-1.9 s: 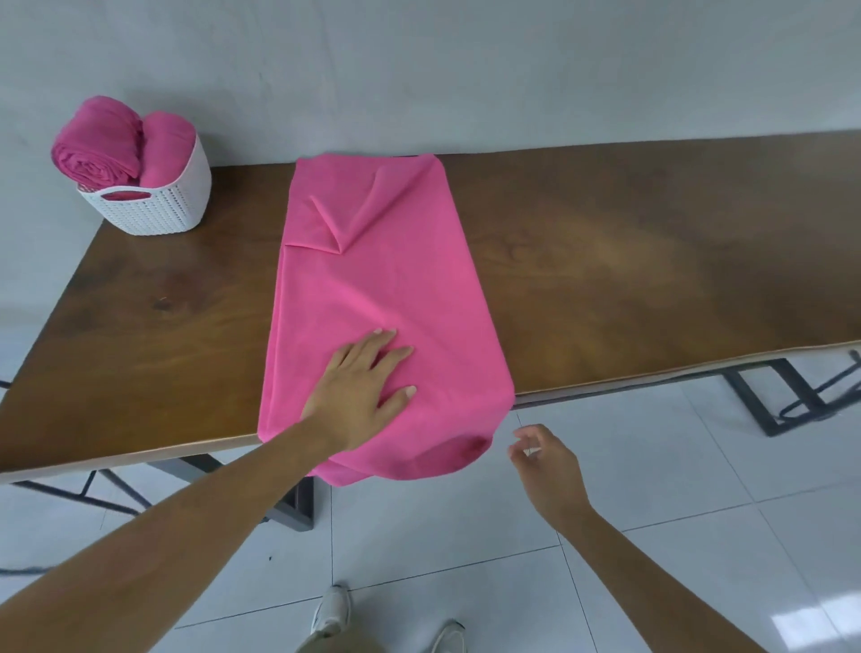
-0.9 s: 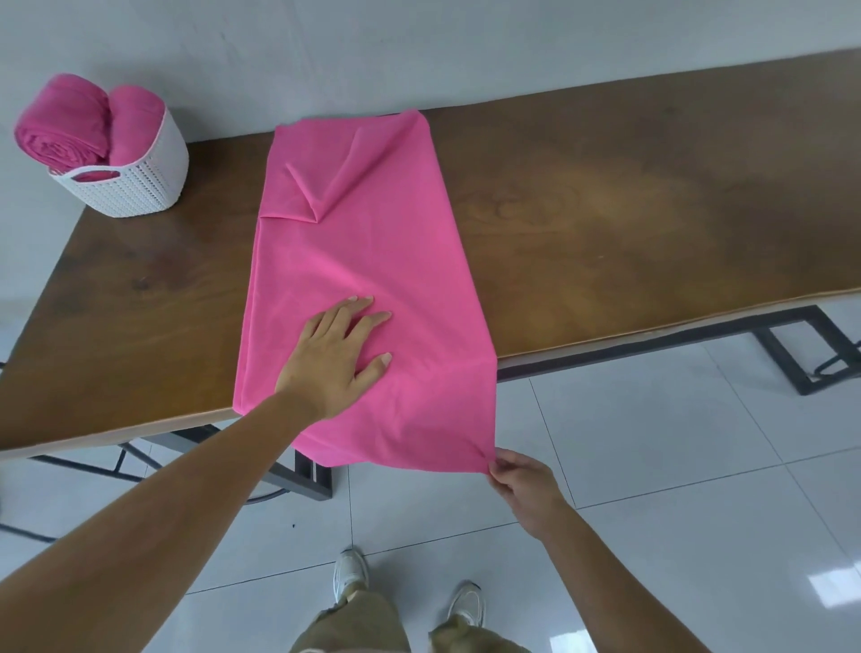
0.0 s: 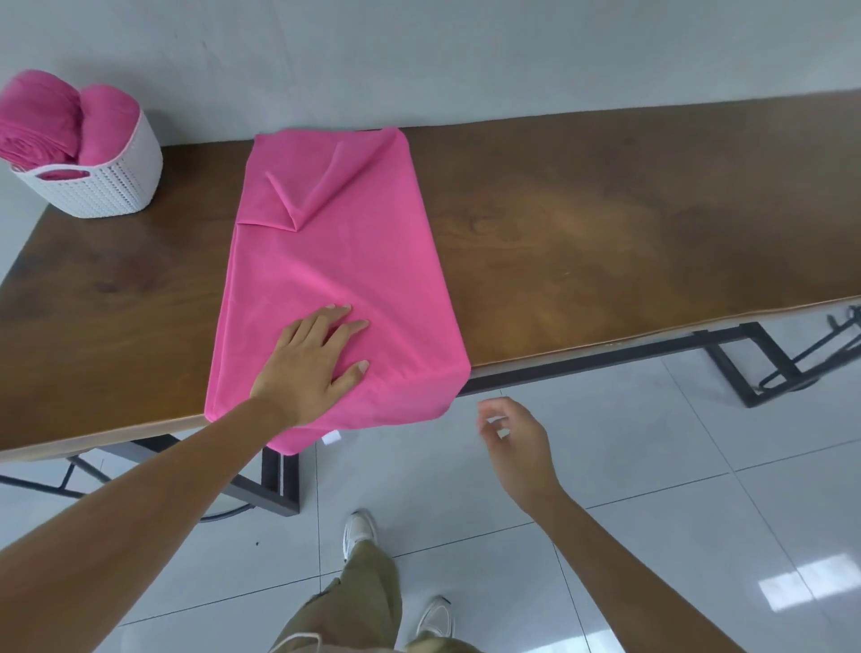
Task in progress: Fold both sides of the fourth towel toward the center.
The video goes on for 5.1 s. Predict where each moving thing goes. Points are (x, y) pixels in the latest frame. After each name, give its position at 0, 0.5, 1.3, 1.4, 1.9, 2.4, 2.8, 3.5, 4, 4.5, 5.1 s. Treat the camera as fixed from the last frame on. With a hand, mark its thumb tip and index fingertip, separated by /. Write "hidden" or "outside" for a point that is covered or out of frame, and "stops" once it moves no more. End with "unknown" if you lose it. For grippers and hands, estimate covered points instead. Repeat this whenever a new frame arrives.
pink towel: (336, 283) (336, 283) (345, 279) (344, 278) (316, 227) (329, 235) (338, 239) (340, 238) (329, 223) (329, 267) (351, 315)
left hand: (362, 359)/(360, 323) (352, 324)/(353, 307) (295, 171)/(259, 175) (294, 170)/(276, 179) (327, 178)/(298, 181) (297, 161)/(294, 158) (262, 136)/(254, 146) (269, 137)/(253, 137) (237, 104)/(233, 110) (240, 182)/(242, 184) (251, 252)/(247, 259)
right hand: (483, 421)/(478, 413) (440, 312)/(438, 299) (387, 242)/(388, 232) (386, 228)/(386, 219) (384, 153)/(364, 125) (396, 131)/(382, 133) (391, 130)/(392, 122) (391, 125)/(392, 124) (397, 114)/(406, 122) (418, 176)/(411, 178) (445, 257)/(441, 256)

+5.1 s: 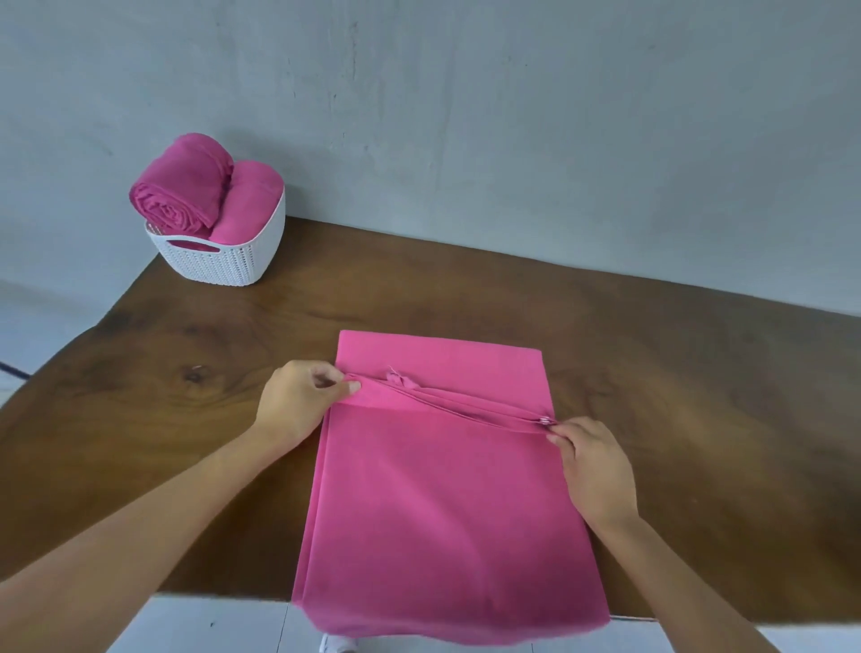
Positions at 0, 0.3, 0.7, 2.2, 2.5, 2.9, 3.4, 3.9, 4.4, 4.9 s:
pink towel: (447, 491) (450, 514) (455, 557) (469, 592) (462, 562) (463, 545) (470, 534) (483, 478) (482, 417) (471, 389)
left hand: (358, 384)/(352, 393) (362, 477)/(355, 489) (356, 652)/outside (358, 595)/(352, 599) (365, 547)/(361, 557) (373, 488)/(373, 494) (395, 380)/(385, 384) (409, 305)/(398, 310) (417, 261)/(399, 270) (423, 235)/(396, 243)
right hand: (558, 439)/(552, 436) (593, 526)/(586, 524) outside (684, 628)/(695, 614) (637, 565)/(646, 574) (597, 513)/(610, 523) (573, 412)/(586, 418) (566, 337)/(575, 346) (559, 286)/(566, 293) (556, 258)/(565, 274)

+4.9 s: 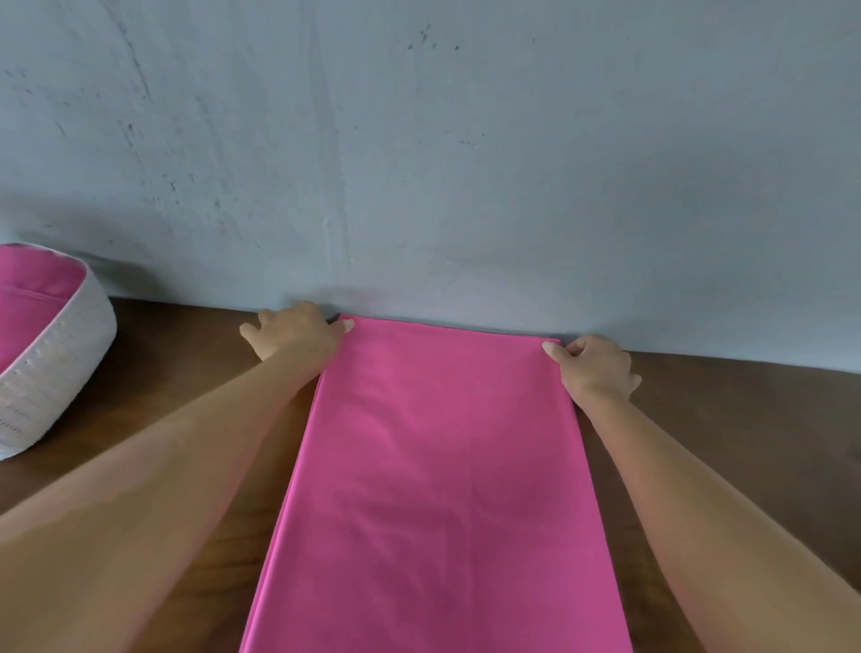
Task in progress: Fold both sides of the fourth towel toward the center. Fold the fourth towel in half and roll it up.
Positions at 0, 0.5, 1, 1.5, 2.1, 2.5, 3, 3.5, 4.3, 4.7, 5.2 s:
pink towel: (444, 498) (431, 539) (431, 539) (431, 539) (431, 539) (431, 539) (427, 573) (428, 614) outside outside outside
left hand: (346, 316)/(308, 329) (375, 345)/(345, 331) (483, 485)/(461, 417) (477, 480)/(460, 424) (474, 490)/(468, 451) (599, 618)/(636, 603) (609, 611)/(604, 612) (565, 596)/(555, 574) (454, 556)/(446, 550) (290, 564)/(281, 550) outside
right hand: (550, 336)/(564, 361) (550, 353)/(571, 354) (544, 484)/(569, 433) outside/(625, 639) outside outside outside outside unknown

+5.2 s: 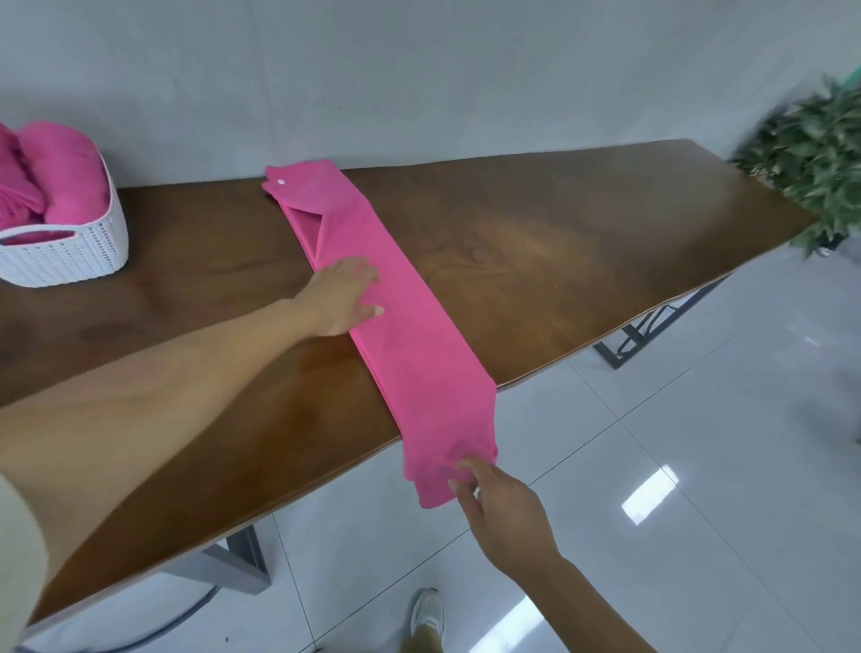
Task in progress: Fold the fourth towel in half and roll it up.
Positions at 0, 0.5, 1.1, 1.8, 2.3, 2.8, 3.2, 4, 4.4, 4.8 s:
pink towel: (390, 323) (394, 319) (394, 325) (381, 344) (381, 344) (381, 344) (365, 331) (362, 311) (354, 296) (354, 293)
left hand: (381, 310)/(376, 279) (434, 358)/(424, 327) (433, 359)/(424, 329) (447, 388)/(432, 352) (464, 406)/(437, 372) (323, 266)/(321, 281) (279, 220)/(256, 230) (317, 214)/(317, 217) (313, 211)/(312, 210) (272, 197)/(264, 204)
right hand: (458, 479)/(454, 471) (505, 457)/(495, 427) (484, 455)/(489, 464) (530, 427)/(520, 426) (513, 362)/(501, 360) (458, 306)/(446, 296) (418, 273)/(408, 266) (366, 187)/(360, 187) (338, 178)/(301, 185) (329, 180)/(322, 185)

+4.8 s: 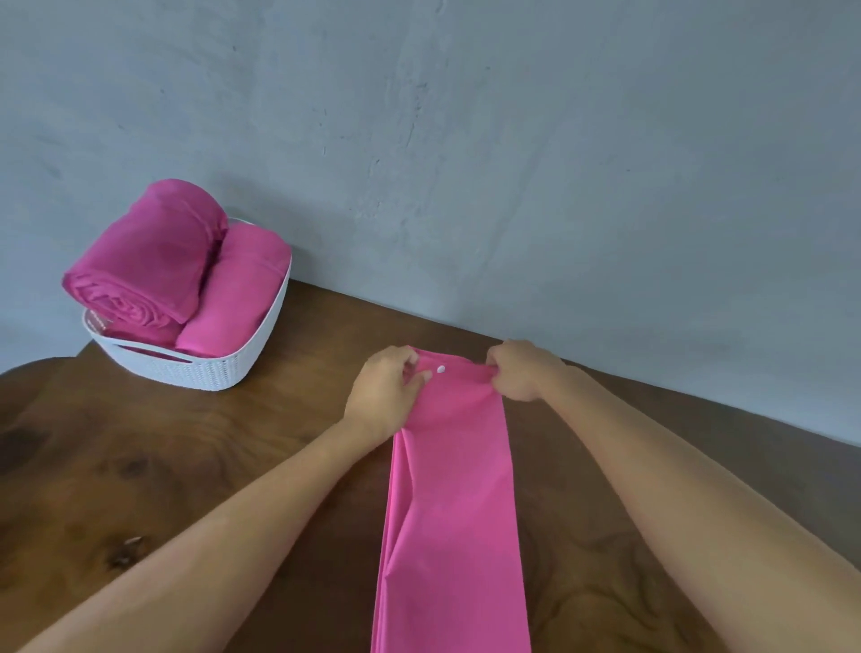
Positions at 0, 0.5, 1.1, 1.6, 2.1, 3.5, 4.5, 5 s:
pink towel: (453, 512) (451, 515) (453, 541) (454, 627) outside outside outside outside
left hand: (425, 375)/(411, 383) (423, 362)/(409, 372) (426, 383)/(417, 377) (448, 484)/(441, 476) (453, 588)/(456, 582) outside outside outside
right hand: (502, 377)/(490, 371) (498, 384)/(488, 391) (512, 411)/(517, 406) (529, 516)/(527, 510) (549, 607)/(546, 599) outside outside outside

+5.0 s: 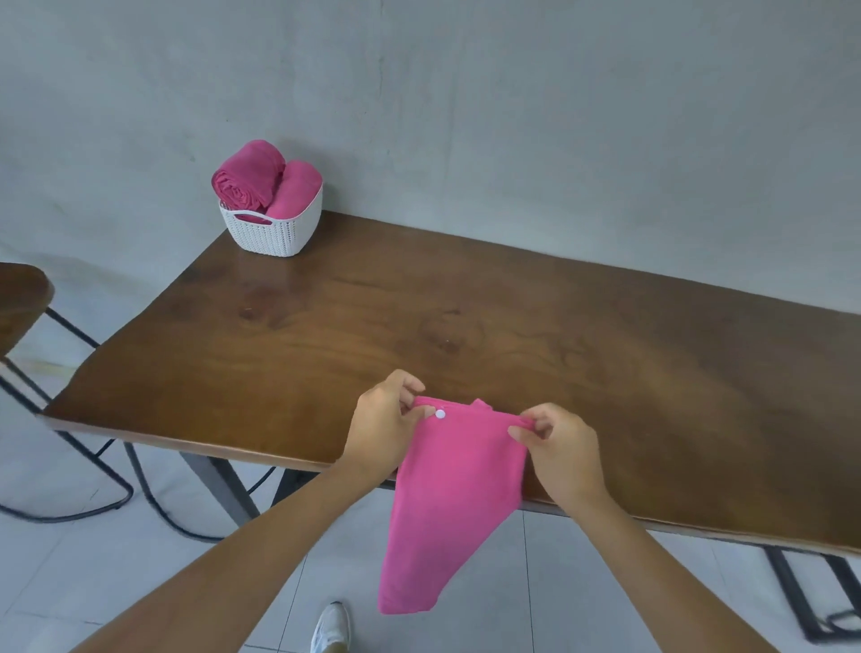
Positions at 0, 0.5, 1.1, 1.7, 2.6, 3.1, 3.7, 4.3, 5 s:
pink towel: (448, 501) (465, 492) (474, 465) (482, 410) (470, 351) (470, 377) stops
left hand: (432, 408)/(421, 394) (436, 374)/(427, 372) (448, 315)/(432, 316) (458, 271)/(440, 277) (459, 229)/(434, 240) (486, 272)/(480, 249) (484, 277)/(477, 258) (485, 286)/(483, 274) (516, 335)/(525, 316)
right hand: (514, 430)/(517, 429) (497, 397)/(503, 395) (498, 335)/(507, 335) (504, 286)/(516, 293) (506, 239)/(523, 256) (512, 259)/(512, 250) (506, 323)/(515, 305) (500, 427)/(528, 402) (549, 451)/(566, 495)

